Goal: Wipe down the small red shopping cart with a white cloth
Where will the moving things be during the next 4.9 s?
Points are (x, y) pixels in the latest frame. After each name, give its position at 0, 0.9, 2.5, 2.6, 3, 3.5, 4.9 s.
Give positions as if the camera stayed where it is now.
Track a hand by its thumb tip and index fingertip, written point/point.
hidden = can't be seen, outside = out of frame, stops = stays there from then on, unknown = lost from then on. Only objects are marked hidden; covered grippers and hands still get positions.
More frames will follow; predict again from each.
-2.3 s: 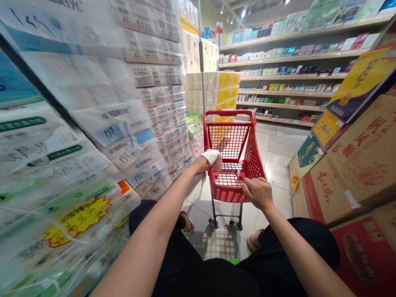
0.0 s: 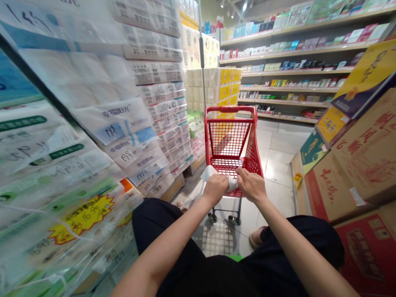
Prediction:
white cloth: (223, 179) (228, 188) (242, 189) (243, 189) (249, 190) hidden (252, 184)
left hand: (227, 183)/(227, 184) (222, 186)/(227, 179) (238, 179)/(234, 178) (237, 180)/(234, 179) (238, 181)/(234, 180) (237, 182)/(233, 179) (241, 186)/(235, 183)
right hand: (238, 176)/(236, 173) (229, 184)/(229, 172) (224, 189)/(225, 181) unknown

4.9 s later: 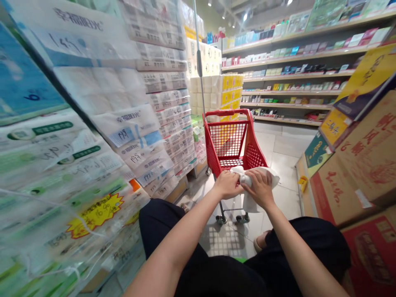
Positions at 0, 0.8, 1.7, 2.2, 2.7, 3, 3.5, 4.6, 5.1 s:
white cloth: (254, 183) (250, 184) (251, 184) (250, 185) (247, 185) (236, 187) (230, 187) (237, 191) (245, 191)
left hand: (243, 185)/(238, 182) (239, 187)/(235, 182) (239, 189)/(237, 181) (242, 188)/(242, 168) (242, 183)/(246, 168) (250, 184)/(255, 175) (229, 179)/(235, 177) (238, 179)/(242, 177) (253, 186)/(250, 183)
right hand: (244, 181)/(245, 172) (240, 182)/(243, 177) (240, 182)/(243, 179) (240, 176)/(243, 177) (266, 167)/(257, 164) (258, 175)/(251, 169) (259, 175)/(252, 168) (269, 170)/(266, 176) (258, 168)/(254, 164)

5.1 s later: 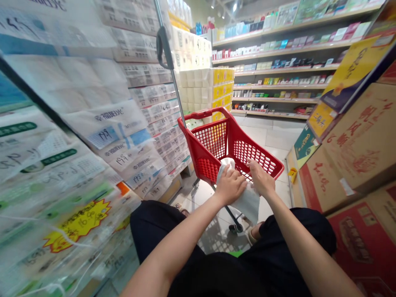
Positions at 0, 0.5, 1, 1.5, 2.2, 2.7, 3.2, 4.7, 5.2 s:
small red shopping cart: (226, 153) (228, 157) (227, 155) (223, 156) (223, 159) (222, 158) (221, 156) (218, 157) (216, 153)
white cloth: (238, 188) (222, 173) (217, 167) (233, 181) (191, 151) (207, 166) (226, 178) (179, 150) (223, 171)
left hand: (247, 183)/(244, 180) (226, 167)/(226, 162) (229, 165)/(227, 163) (255, 182)/(252, 177) (197, 148)/(198, 147) (223, 167)/(222, 163) (248, 180)/(244, 175) (190, 149)/(194, 145) (233, 173)/(240, 162)
right hand: (251, 165)/(247, 160) (253, 168)/(249, 168) (248, 170)/(250, 178) (252, 172)/(255, 178) (247, 179)/(252, 181) (246, 179)/(253, 183) (252, 166)/(253, 180) (249, 162)/(255, 175) (247, 163)/(251, 173)

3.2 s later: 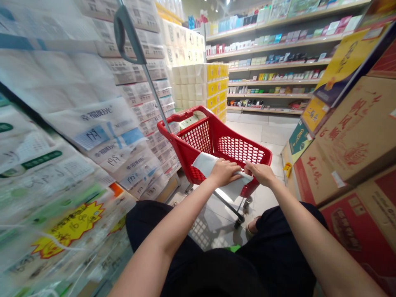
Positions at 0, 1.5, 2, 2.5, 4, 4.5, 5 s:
small red shopping cart: (216, 153) (214, 154) (211, 151) (209, 149) stops
white cloth: (222, 175) (173, 148) (218, 169) (224, 174) (219, 175) (210, 175) (214, 179)
left hand: (243, 177)/(239, 172) (185, 148)/(188, 144) (228, 170)/(235, 159) (230, 174)/(219, 161) (237, 180)/(228, 167) (220, 173)/(218, 166) (227, 187)/(222, 173)
right hand: (247, 162)/(249, 176) (244, 159)/(250, 171) (242, 160)/(246, 170) (239, 163)/(243, 173) (235, 168)/(235, 173) stops

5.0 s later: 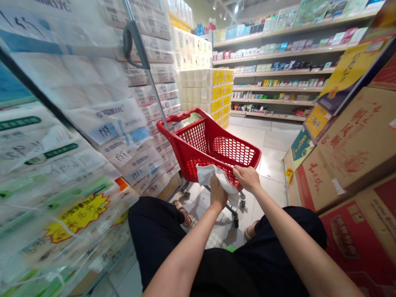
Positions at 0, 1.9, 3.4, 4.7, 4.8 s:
left hand: (228, 187)/(223, 174) (218, 184)/(217, 176) (215, 180)/(215, 172) (216, 181)/(213, 166) (216, 182)/(213, 167)
right hand: (234, 169)/(237, 174) (225, 166)/(230, 169) (223, 169)/(229, 171) stops

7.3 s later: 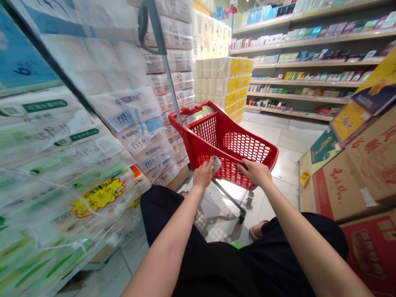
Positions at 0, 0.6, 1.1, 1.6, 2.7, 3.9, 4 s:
white cloth: (215, 164) (216, 169) (215, 167) (218, 169) (217, 174) (216, 167) (219, 166)
left hand: (212, 171)/(214, 158) (218, 173)/(211, 158) (216, 171)/(213, 160) (221, 173)/(216, 161) (222, 170)/(212, 160) (222, 170)/(212, 158) (226, 173)/(217, 160)

